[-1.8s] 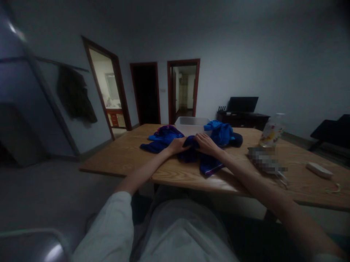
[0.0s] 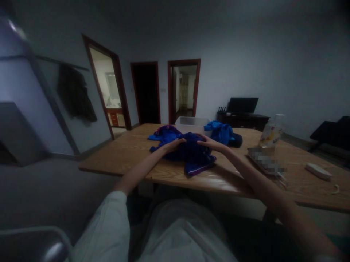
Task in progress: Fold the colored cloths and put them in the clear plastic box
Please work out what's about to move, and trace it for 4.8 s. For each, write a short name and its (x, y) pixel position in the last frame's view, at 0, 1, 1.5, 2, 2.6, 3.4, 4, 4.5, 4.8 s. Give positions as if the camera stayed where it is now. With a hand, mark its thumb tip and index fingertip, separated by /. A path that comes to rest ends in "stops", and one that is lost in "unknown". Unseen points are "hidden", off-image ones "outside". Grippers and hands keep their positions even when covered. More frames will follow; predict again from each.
dark blue cloth with purple trim: (190, 151) (188, 146) (185, 142) (190, 141) (192, 137) (192, 136) (197, 105) (188, 133) (188, 133)
right hand: (197, 142)/(194, 135) (197, 146)/(193, 133) (196, 141)/(195, 127) (198, 137)/(192, 137) (210, 141)/(206, 136) (199, 136)/(197, 133) (197, 112)/(203, 106) (195, 127)/(196, 127) (202, 131)/(200, 123)

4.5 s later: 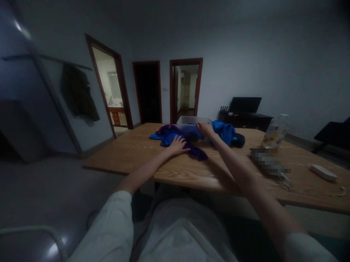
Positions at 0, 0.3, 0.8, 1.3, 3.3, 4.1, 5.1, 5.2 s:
bright blue cloth: (224, 133) (224, 133) (221, 134) (225, 141) (193, 144) (198, 149) stops
left hand: (190, 150)/(188, 145) (190, 154)/(189, 146) (191, 151)/(189, 146) (191, 151)/(189, 146) (177, 131)/(178, 130) (190, 141)/(191, 142) (191, 142)/(191, 147) (192, 142)/(193, 145)
right hand: (197, 126)/(198, 126) (204, 130)/(202, 122) (217, 121)/(215, 120) (215, 125)/(214, 125) (201, 143)/(201, 145) (196, 144)/(194, 147) (192, 146)/(191, 141) unknown

